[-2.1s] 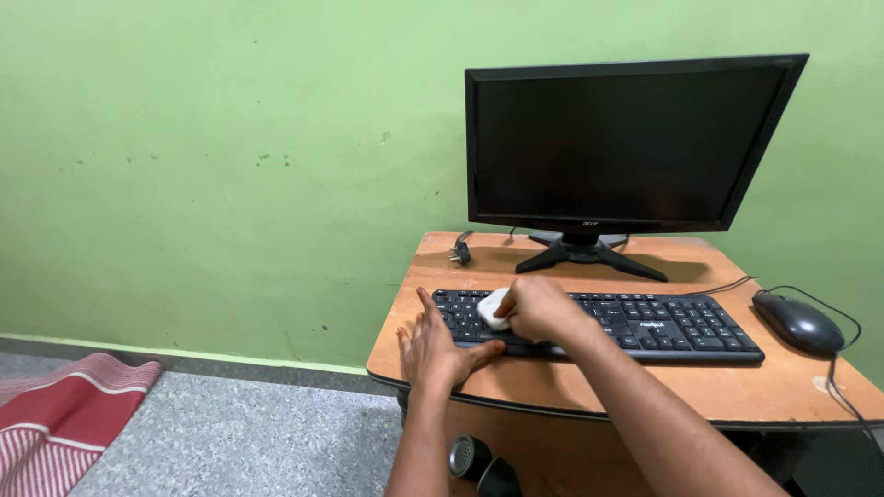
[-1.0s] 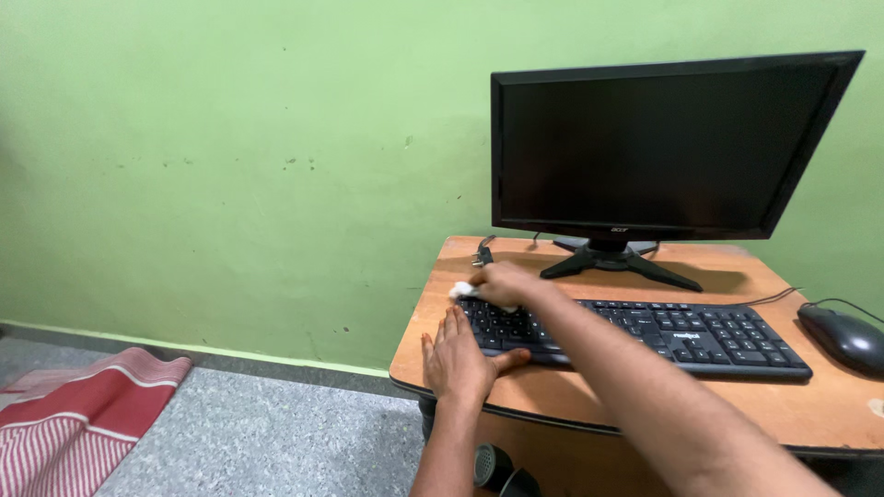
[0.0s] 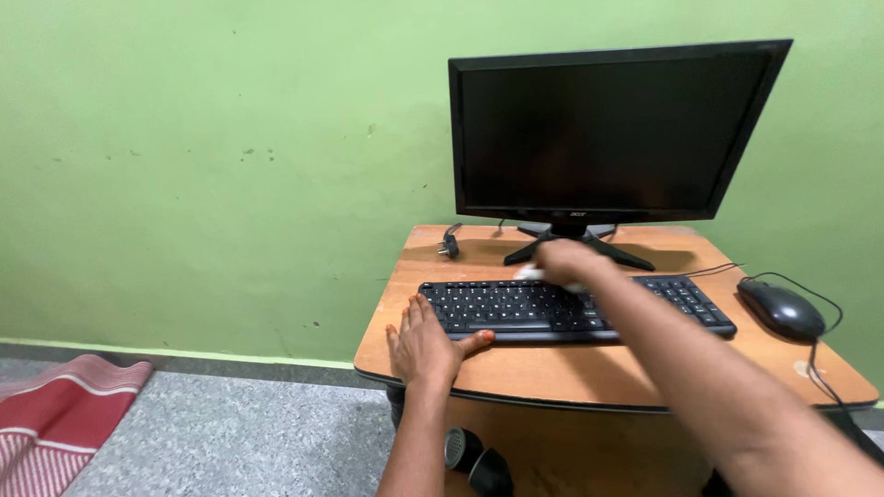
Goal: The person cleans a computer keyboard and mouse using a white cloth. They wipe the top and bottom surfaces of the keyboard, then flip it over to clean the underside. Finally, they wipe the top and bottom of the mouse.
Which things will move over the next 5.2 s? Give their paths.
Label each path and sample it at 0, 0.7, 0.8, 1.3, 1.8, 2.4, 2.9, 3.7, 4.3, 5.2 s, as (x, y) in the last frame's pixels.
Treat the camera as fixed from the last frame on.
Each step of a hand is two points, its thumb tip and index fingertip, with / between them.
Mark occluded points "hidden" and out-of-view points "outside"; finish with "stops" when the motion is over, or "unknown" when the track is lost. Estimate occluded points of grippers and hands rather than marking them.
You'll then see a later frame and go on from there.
white cloth: (533, 273) (648, 271) (679, 290) (640, 338) (706, 322) (787, 343) (721, 328) (656, 238) (597, 254) (604, 241)
black wired computer mouse: (782, 309) (782, 309) (782, 309) (782, 309) (782, 309) (757, 296) (689, 268) (580, 277) (577, 302) (582, 291)
left hand: (497, 340)/(413, 293) (495, 342)/(410, 296) (496, 343)/(411, 296) (496, 349)/(412, 297) (489, 341)/(414, 300) (461, 312)/(434, 291) (567, 266)/(560, 259) (555, 247)/(610, 259) (563, 255)/(599, 260) (565, 251)/(606, 263)
right hand: (546, 275)/(541, 273) (647, 271)/(663, 268) (679, 274)/(691, 270) (637, 327)/(648, 312) (737, 284)/(714, 289) (734, 311)/(794, 311) (691, 285)/(721, 270) (686, 187)/(682, 193) (589, 274)/(584, 251) (594, 246)/(592, 232)

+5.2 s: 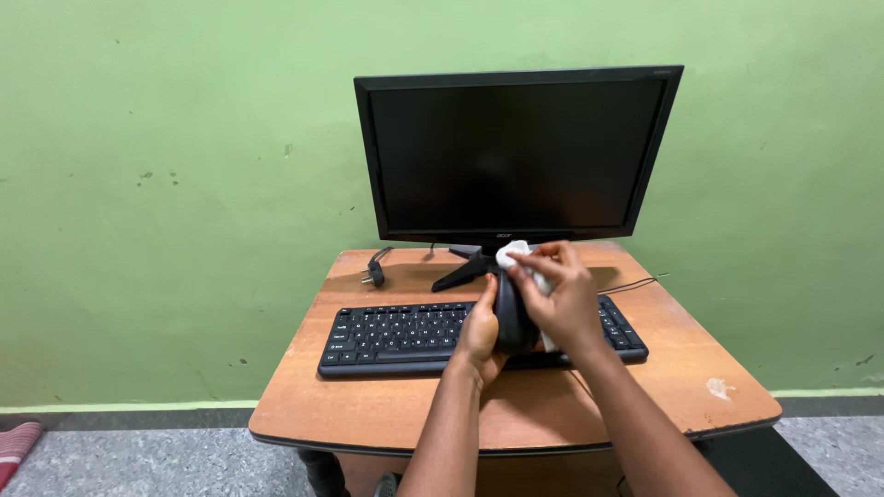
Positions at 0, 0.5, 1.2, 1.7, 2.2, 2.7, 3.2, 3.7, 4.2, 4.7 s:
white cloth: (524, 265) (552, 298) (546, 312) (544, 306) (552, 315) (557, 308) (553, 335) (551, 340) (544, 347) (540, 346)
black wired computer mouse: (512, 311) (516, 306) (510, 317) (510, 311) (516, 312) (507, 304) (505, 307) (501, 306) (497, 303) (494, 302)
left hand: (488, 275)/(530, 285) (486, 276)/(531, 287) (487, 278)/(528, 288) (483, 276)/(527, 285) (492, 277)/(532, 290) (476, 277)/(524, 287) (477, 275)/(515, 282) (472, 274)/(510, 281) stops
right hand: (514, 271)/(512, 256) (529, 264)/(530, 252) (519, 295)/(514, 281) (518, 295)/(515, 281) (529, 278)/(526, 263) (549, 265)/(541, 252) (528, 299)/(519, 287) (527, 309)/(518, 298) (516, 323)/(506, 301) (509, 314)/(502, 295)

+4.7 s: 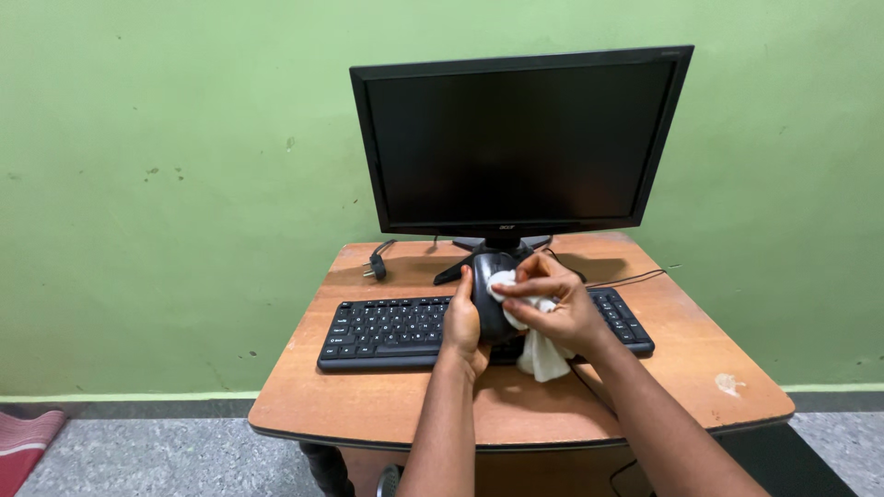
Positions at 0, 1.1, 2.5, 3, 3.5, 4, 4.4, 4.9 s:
white cloth: (537, 342) (538, 341) (559, 305) (549, 312) (544, 320) (546, 328) (545, 329) (534, 326)
black wired computer mouse: (490, 297) (496, 302) (504, 301) (506, 305) (505, 306) (506, 310) (506, 309) (492, 302)
left hand: (464, 269)/(503, 272) (475, 259)/(506, 271) (511, 281)/(518, 282) (512, 283)/(520, 282) (516, 285)/(521, 282) (515, 289)/(522, 285) (516, 288)/(522, 284) (475, 268)/(498, 275)
right hand: (505, 310)/(498, 290) (513, 308)/(500, 293) (561, 251)/(547, 237) (543, 263)/(532, 247) (526, 277)/(518, 259) (530, 290)/(516, 274) (526, 291)/(515, 277) (515, 285)/(509, 263)

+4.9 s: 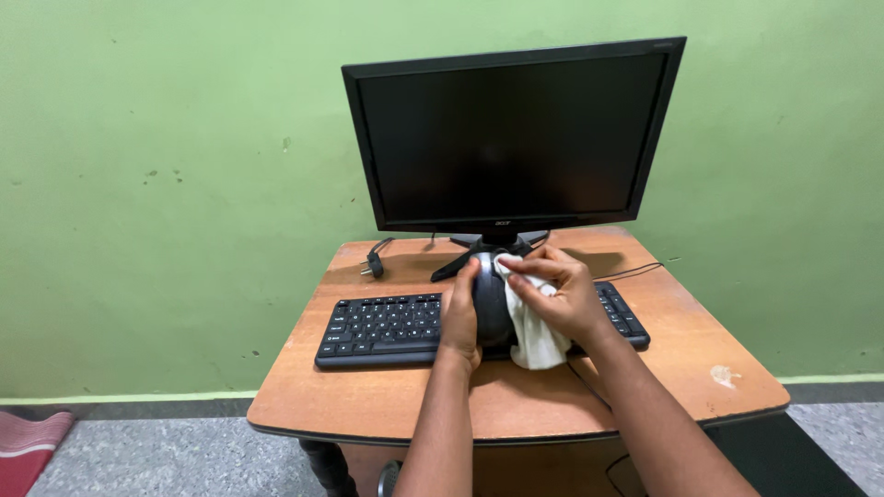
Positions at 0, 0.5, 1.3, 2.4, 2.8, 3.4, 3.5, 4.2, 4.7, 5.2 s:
white cloth: (532, 323) (526, 317) (518, 326) (492, 325) (510, 341) (515, 335) (509, 351) (521, 342) (529, 338) (520, 320)
black wired computer mouse: (490, 300) (487, 295) (499, 308) (466, 285) (490, 279) (492, 301) (492, 276) (488, 260) (471, 276) (486, 296)
left hand: (472, 265)/(496, 272) (458, 263)/(496, 264) (484, 269)/(510, 269) (429, 267)/(472, 263) (471, 261)/(499, 258) (479, 272)/(489, 257) (472, 264)/(485, 250) (457, 264)/(475, 259) (446, 263)/(482, 262) (453, 264)/(488, 250)
right hand: (512, 282)/(506, 260) (511, 273)/(504, 255) (506, 277)/(498, 262) (483, 346)/(475, 335) (491, 302)/(486, 287) (496, 290)/(490, 278) (491, 317)/(481, 300) (511, 304)/(499, 293) (519, 296)/(510, 289) (508, 274)/(504, 253)

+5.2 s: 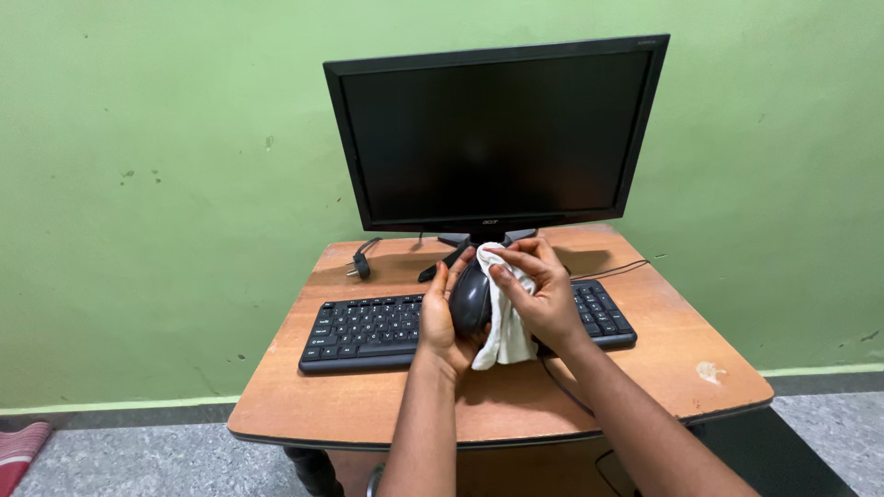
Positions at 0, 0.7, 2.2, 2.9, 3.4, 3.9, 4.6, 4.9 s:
white cloth: (506, 318) (487, 338) (465, 311) (460, 312) (503, 313) (517, 302) (480, 342) (499, 323)
black wired computer mouse: (471, 294) (468, 274) (474, 270) (466, 267) (478, 292) (471, 279) (467, 271) (473, 287)
left hand: (437, 263)/(473, 248) (425, 259)/(459, 243) (441, 262)/(484, 278) (440, 266)/(478, 282) (475, 259)/(497, 270) (459, 259)/(482, 271) (436, 258)/(471, 267) (461, 262)/(486, 265)
right hand: (493, 272)/(489, 250) (474, 294)/(466, 279) (468, 327)/(447, 316) (456, 330)/(437, 313) (503, 261)/(499, 239) (522, 247)/(521, 231) (459, 323)/(446, 304) (490, 279)/(484, 259)

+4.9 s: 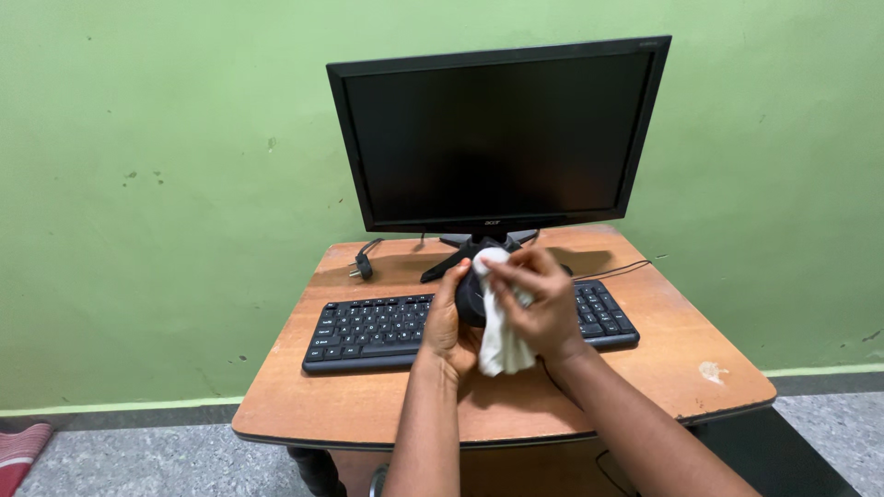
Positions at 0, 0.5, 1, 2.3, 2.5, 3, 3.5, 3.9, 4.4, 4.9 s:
white cloth: (500, 324) (477, 346) (503, 319) (494, 327) (510, 313) (510, 309) (512, 306) (513, 305) (505, 308) (514, 304)
black wired computer mouse: (474, 289) (477, 270) (477, 294) (474, 296) (485, 295) (486, 294) (494, 282) (498, 275) (491, 272) (499, 266)
left hand: (462, 264)/(487, 266) (447, 260)/(484, 280) (466, 265)/(494, 273) (468, 263)/(492, 272) (481, 266)/(497, 268) (482, 267)/(497, 272) (494, 270)/(486, 262) (501, 274)/(474, 256) (497, 273)/(470, 254) (509, 280)/(464, 246)
right hand: (491, 281)/(484, 260) (465, 325)/(449, 310) (496, 277)/(490, 261) (487, 285)/(478, 262) (505, 260)/(504, 238) (508, 256)/(508, 235) (518, 252)/(516, 237) (525, 250)/(516, 241) (512, 257)/(509, 236) (531, 251)/(522, 240)

